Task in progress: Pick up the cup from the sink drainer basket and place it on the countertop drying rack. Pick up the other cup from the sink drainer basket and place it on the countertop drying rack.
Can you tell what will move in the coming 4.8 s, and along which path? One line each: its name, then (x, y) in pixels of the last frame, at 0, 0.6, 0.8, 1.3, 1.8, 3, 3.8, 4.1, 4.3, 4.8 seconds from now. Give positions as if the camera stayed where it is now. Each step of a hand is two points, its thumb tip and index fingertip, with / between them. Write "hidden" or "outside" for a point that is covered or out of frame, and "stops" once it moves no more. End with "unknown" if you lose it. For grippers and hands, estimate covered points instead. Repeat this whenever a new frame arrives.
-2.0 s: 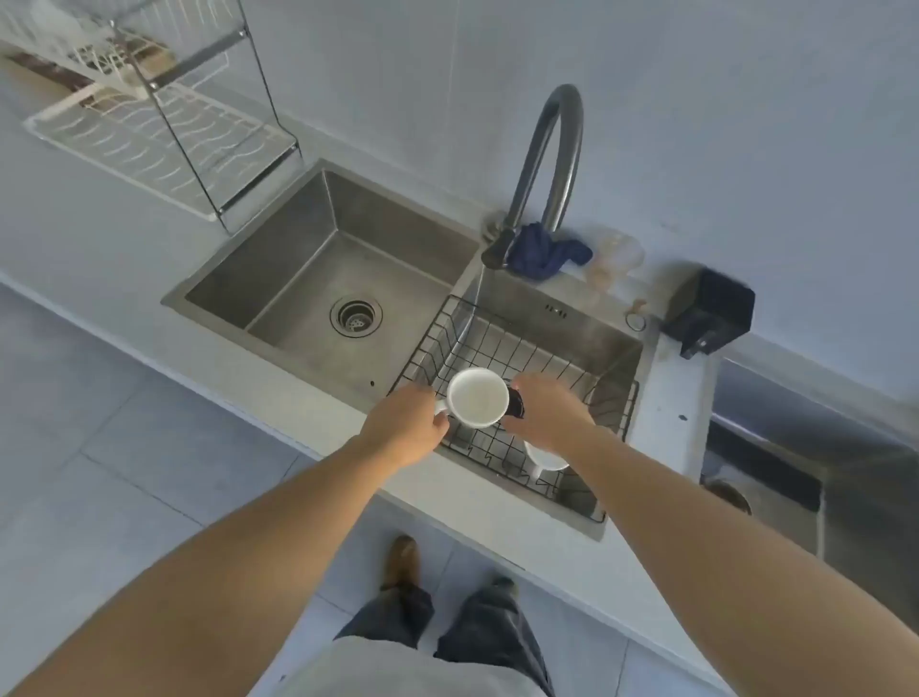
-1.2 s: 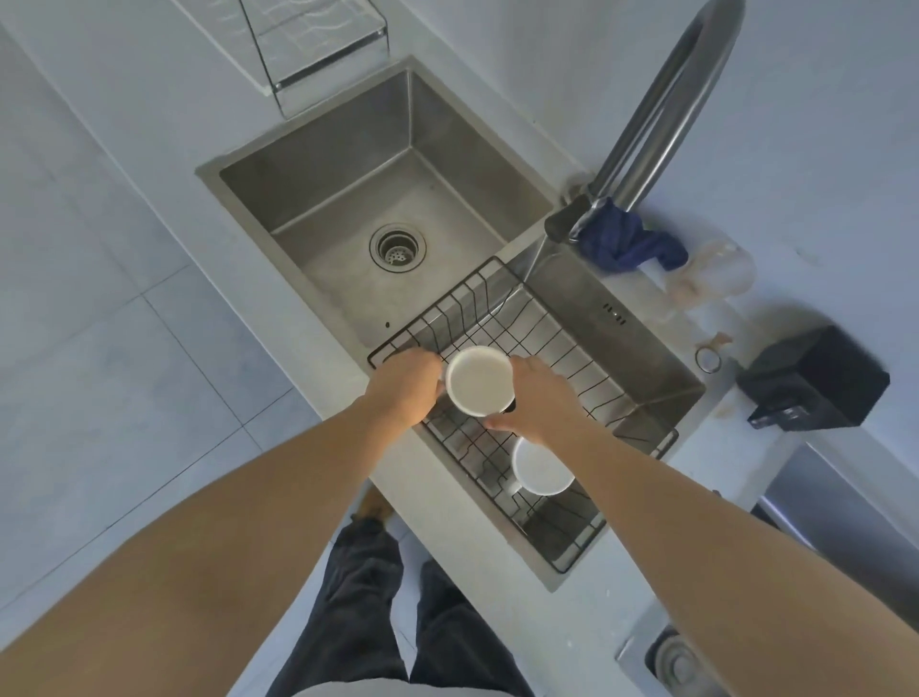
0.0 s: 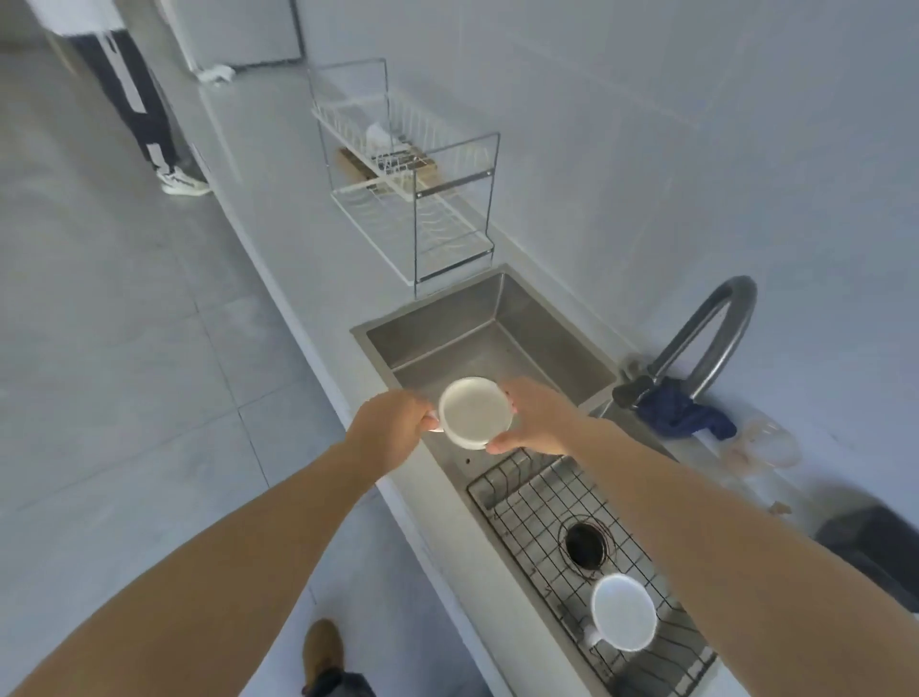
wide cream-white cup: (474, 412) (295, 283) (299, 252) (332, 207) (365, 194) (380, 192) stops
left hand: (431, 416)/(426, 423) (249, 283)/(248, 293) (257, 249)/(256, 259) (301, 201)/(299, 207) (342, 184)/(338, 189) (352, 184)/(352, 182) (319, 236)/(347, 216) (314, 305)/(354, 276) (326, 365)/(372, 332) (416, 496)/(472, 454)
right hand: (489, 454)/(487, 403) (293, 308)/(309, 271) (300, 271)/(313, 238) (325, 218)/(344, 194) (359, 207)/(375, 178) (378, 204)/(407, 186) (328, 265)/(376, 252) (328, 338)/(382, 331) (348, 406)/(412, 401) (439, 569)/(510, 591)

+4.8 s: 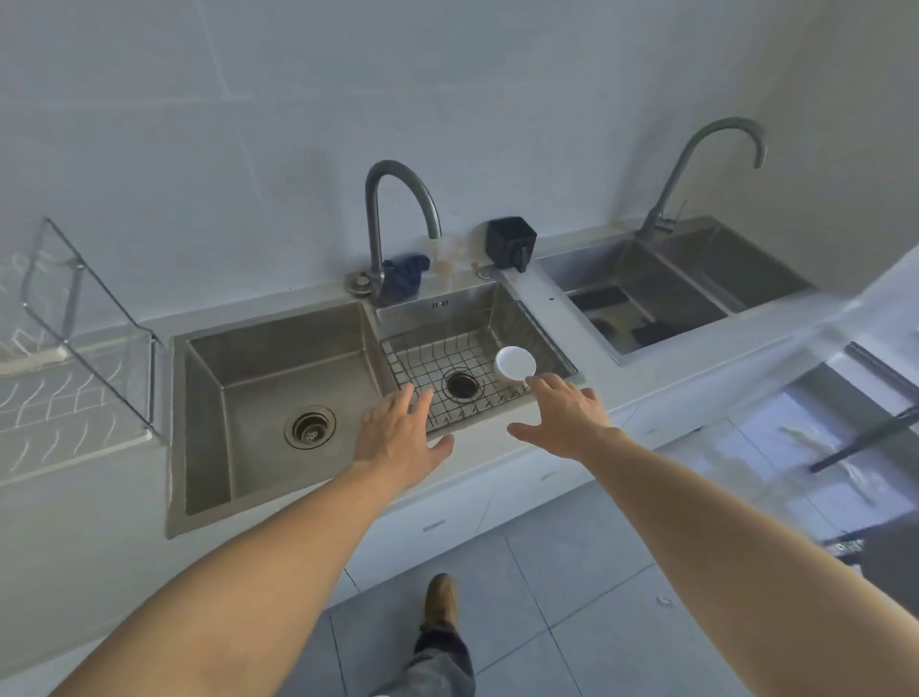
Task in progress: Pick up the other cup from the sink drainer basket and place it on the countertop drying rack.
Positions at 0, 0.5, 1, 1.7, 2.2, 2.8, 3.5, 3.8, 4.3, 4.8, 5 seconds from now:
smaller white cup: (514, 366) (514, 366) (514, 366) (514, 366) (506, 370) (495, 347) (352, 409) (219, 482) (42, 491) (12, 452) (17, 434)
left hand: (453, 434)/(426, 388) (490, 365)/(464, 340) (506, 359)/(471, 350) (536, 371)/(536, 383) (518, 381)/(517, 387) (509, 355)/(511, 363) (366, 441)/(378, 454) (211, 537)/(227, 552) outside/(6, 572) outside outside
right hand: (507, 427)/(525, 386) (537, 361)/(543, 327) (534, 345)/(511, 311) (543, 354)/(504, 341) (537, 363)/(496, 348) (531, 346)/(491, 329) (402, 412)/(347, 387) (270, 492)/(199, 462) (74, 505)/(15, 467) (10, 474)/outside (9, 459)/outside

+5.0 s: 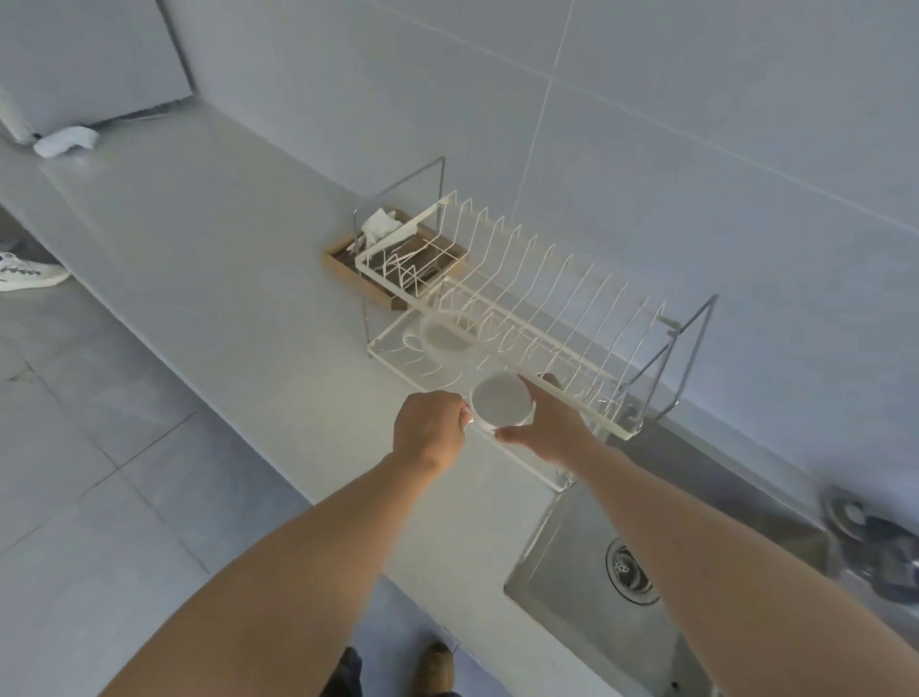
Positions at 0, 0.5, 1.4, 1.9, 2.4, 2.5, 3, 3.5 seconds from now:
wide cream-white cup: (447, 336) (447, 336) (447, 336) (449, 335) (459, 337) (460, 337) stops
smaller white cup: (501, 401) (516, 377) (518, 373) (516, 371) (516, 369) (517, 369) (528, 371) (525, 370)
left hand: (456, 409)/(460, 418) (477, 375)/(476, 382) (450, 372)/(444, 374) (409, 344)/(404, 339) (426, 347)/(413, 359) (432, 352)/(416, 363) (451, 362)/(433, 372) (448, 360)/(431, 370)
right hand: (496, 435)/(509, 383) (505, 406)/(535, 361) (519, 404)/(538, 397) (484, 380)/(492, 403) (489, 386)/(486, 403) (492, 391)/(488, 407) (515, 405)/(511, 420) (511, 401)/(506, 418)

